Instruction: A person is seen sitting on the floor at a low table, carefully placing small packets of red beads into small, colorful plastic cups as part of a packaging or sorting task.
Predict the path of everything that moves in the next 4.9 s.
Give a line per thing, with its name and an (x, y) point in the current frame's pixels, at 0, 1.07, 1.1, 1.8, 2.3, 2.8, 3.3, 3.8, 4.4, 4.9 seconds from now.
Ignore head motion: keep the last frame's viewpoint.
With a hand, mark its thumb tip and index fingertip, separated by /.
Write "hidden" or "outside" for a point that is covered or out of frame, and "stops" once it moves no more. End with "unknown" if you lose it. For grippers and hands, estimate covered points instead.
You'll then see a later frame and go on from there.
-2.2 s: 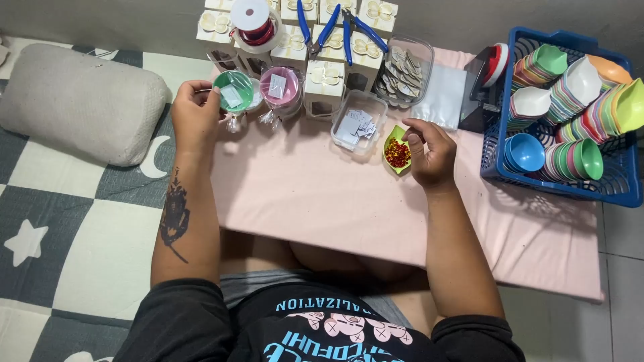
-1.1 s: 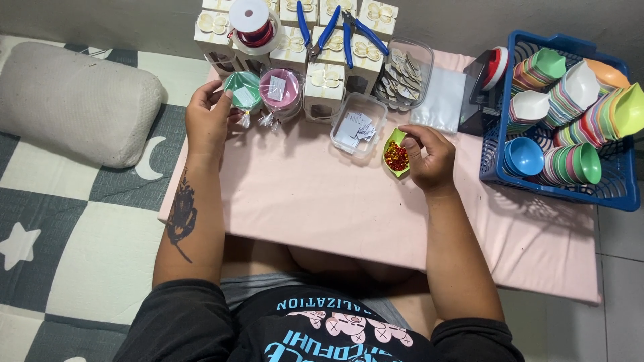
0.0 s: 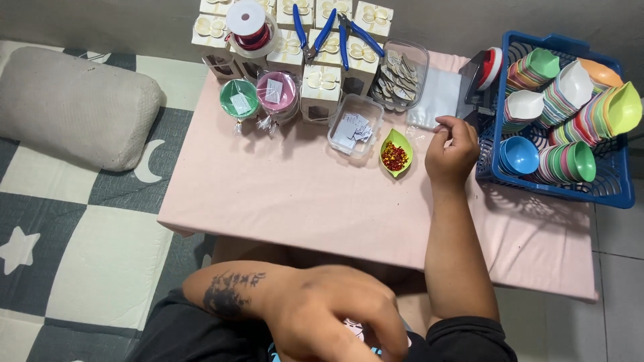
clear plastic bag: (436, 100) (435, 100) (435, 100) (429, 123) (398, 141) (392, 126) (387, 119) (396, 121) (375, 113) (375, 116)
left hand: outside (396, 346)/(430, 358) (393, 343)/(426, 356) (393, 153)/(403, 126) (387, 132)/(385, 133) (390, 135)/(387, 134) (378, 116)/(374, 122) (394, 140)/(394, 120) (368, 113)/(378, 123) (364, 108)/(375, 118)
right hand: (447, 132)/(438, 121) (427, 139)/(427, 120) (428, 138)/(428, 119) (417, 130)/(420, 132) (397, 146)/(441, 110) (415, 133)/(421, 124) (403, 143)/(397, 132) (412, 130)/(408, 126) (408, 134)/(402, 129) (407, 140)/(397, 127)

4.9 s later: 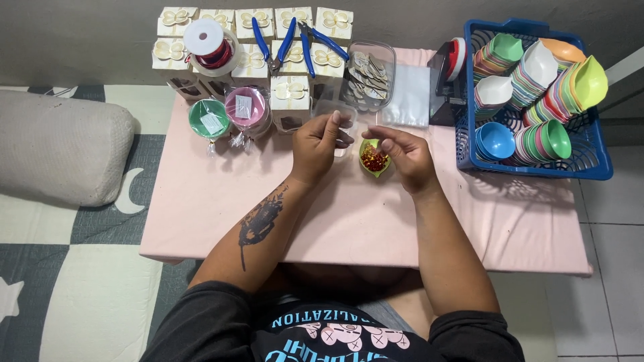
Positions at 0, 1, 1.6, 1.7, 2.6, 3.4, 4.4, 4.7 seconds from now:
clear plastic bag: (346, 119) (349, 130) (341, 125) (339, 124) (332, 120) (334, 118) (335, 121) (336, 127)
small blue plastic cup: (495, 141) (495, 141) (495, 141) (495, 141) (495, 141) hidden (505, 116) (408, 149)
left hand: (335, 112)/(348, 120) (334, 121)/(345, 88) (325, 112)/(341, 93) (324, 110)/(337, 92) (342, 129)/(339, 88) (336, 118)/(332, 91) (332, 116)/(334, 91) (323, 112)/(329, 99)
right hand: (382, 139)/(371, 127) (354, 160)/(339, 139) (350, 160)/(336, 134) (349, 159)/(335, 134) (366, 156)/(346, 128) (460, 125)/(459, 118) (497, 144)/(491, 131) (422, 169)/(410, 172)

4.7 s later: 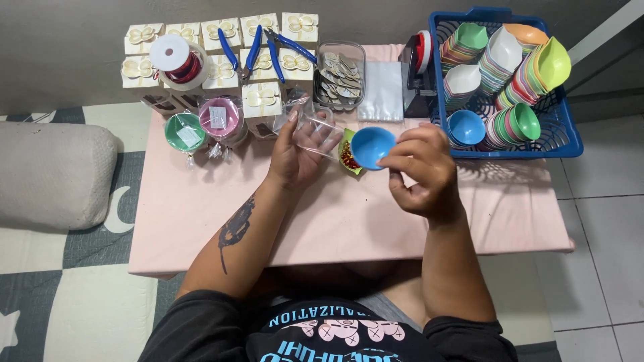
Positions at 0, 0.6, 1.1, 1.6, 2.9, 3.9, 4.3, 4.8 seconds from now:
clear plastic bag: (310, 131) (307, 129) (307, 123) (309, 120) (310, 129) (317, 139) (332, 148) (332, 147)
small blue plastic cup: (373, 148) (339, 148) (333, 143) (347, 129) (325, 142) (320, 145) (326, 139) (324, 140)
left hand: (295, 117)/(300, 104) (299, 117)/(304, 99) (287, 113)/(299, 97) (285, 111)/(303, 96) (322, 129)/(313, 99) (314, 128)/(320, 99) (332, 142)/(327, 102) (318, 128)/(324, 101)
right hand: (393, 165)/(381, 169) (360, 161)/(345, 161) (340, 159)/(330, 164) (348, 147)/(340, 149) (334, 160)/(333, 152) (336, 159)/(332, 154) (340, 154)/(343, 151) (339, 156)/(348, 159)

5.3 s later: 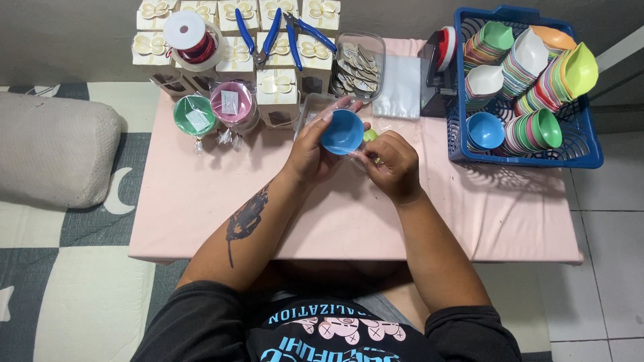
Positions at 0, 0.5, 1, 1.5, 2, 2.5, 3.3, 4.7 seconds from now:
clear plastic bag: (346, 141) (344, 143) (349, 143) (341, 141) (342, 141) (337, 133) (299, 118) (306, 119)
small blue plastic cup: (341, 132) (339, 136) (344, 131) (338, 132) (339, 131) (334, 124) (286, 101) (291, 101)
left hand: (330, 115)/(347, 96) (320, 109)/(337, 95) (333, 125)/(347, 98) (335, 129)/(341, 93) (339, 131)/(341, 93) (342, 131)/(336, 91) (276, 103)/(290, 64) (271, 97)/(293, 68)
right hand: (352, 150)/(364, 154) (348, 156)/(363, 159) (351, 153)/(364, 159) (350, 150)/(351, 147) (351, 146)/(353, 151) (354, 143)/(353, 148) (331, 162)/(336, 154) (352, 147)/(355, 141)

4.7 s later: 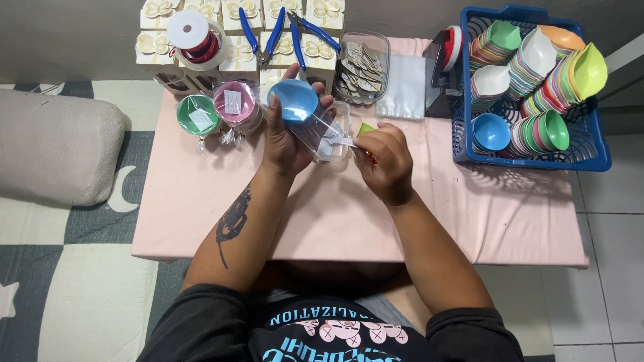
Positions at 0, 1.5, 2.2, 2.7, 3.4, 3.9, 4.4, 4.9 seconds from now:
clear plastic bag: (309, 119) (343, 136) (343, 137) (354, 130) (369, 133) (372, 135) stops
small blue plastic cup: (294, 101) (341, 126) (340, 129) (344, 120) (363, 136) (364, 137) (354, 144) (350, 144)
small white paper label: (342, 142) (345, 134) (338, 131) (346, 120) (360, 132) (363, 140) (355, 144) hidden
left hand: (273, 97)/(296, 67) (327, 120)/(335, 93) (333, 123)/(336, 89) (346, 118)/(333, 97) (347, 125)/(348, 103) (353, 137)/(346, 98) (357, 155)/(366, 114) (351, 152)/(364, 123)
right hand: (355, 147)/(358, 141) (347, 146)/(346, 137) (349, 147)/(348, 143) (380, 132)/(371, 131) (394, 121)/(391, 123) (394, 119)/(390, 125) (377, 129)/(376, 132) (377, 131)/(391, 106)

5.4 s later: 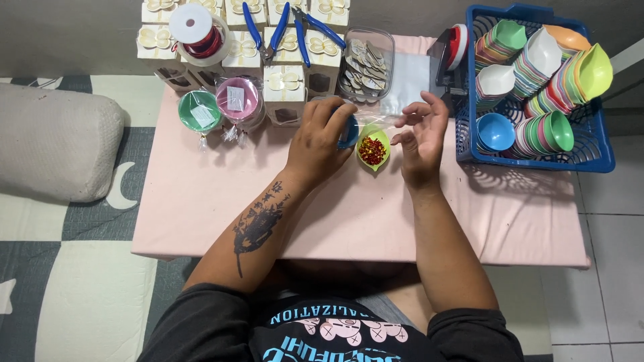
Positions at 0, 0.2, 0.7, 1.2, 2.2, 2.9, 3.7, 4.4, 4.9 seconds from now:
clear plastic bag: (366, 125) (368, 125) (367, 125) (369, 130) (365, 134) (363, 138) (368, 137) (363, 143) (360, 138)
small blue plastic cup: (347, 132) (348, 133) (347, 131) (349, 132) (352, 140) (351, 141) (351, 145) (354, 147) (345, 144)
left hand: (350, 141)/(355, 106) (352, 140)/(358, 107) (354, 140)/(351, 100) (353, 144)/(354, 104) (360, 153)/(362, 115) (346, 148)/(353, 128) (347, 142)/(353, 128) (347, 146)/(353, 131) (346, 149)/(344, 132)
right hand: (408, 132)/(425, 95) (380, 130)/(384, 126) (381, 129)/(384, 127) (369, 147)/(368, 122) (378, 131)/(368, 128) (375, 131)/(372, 134) (358, 144)/(389, 102) (369, 134)/(371, 133) (397, 136)/(405, 115)

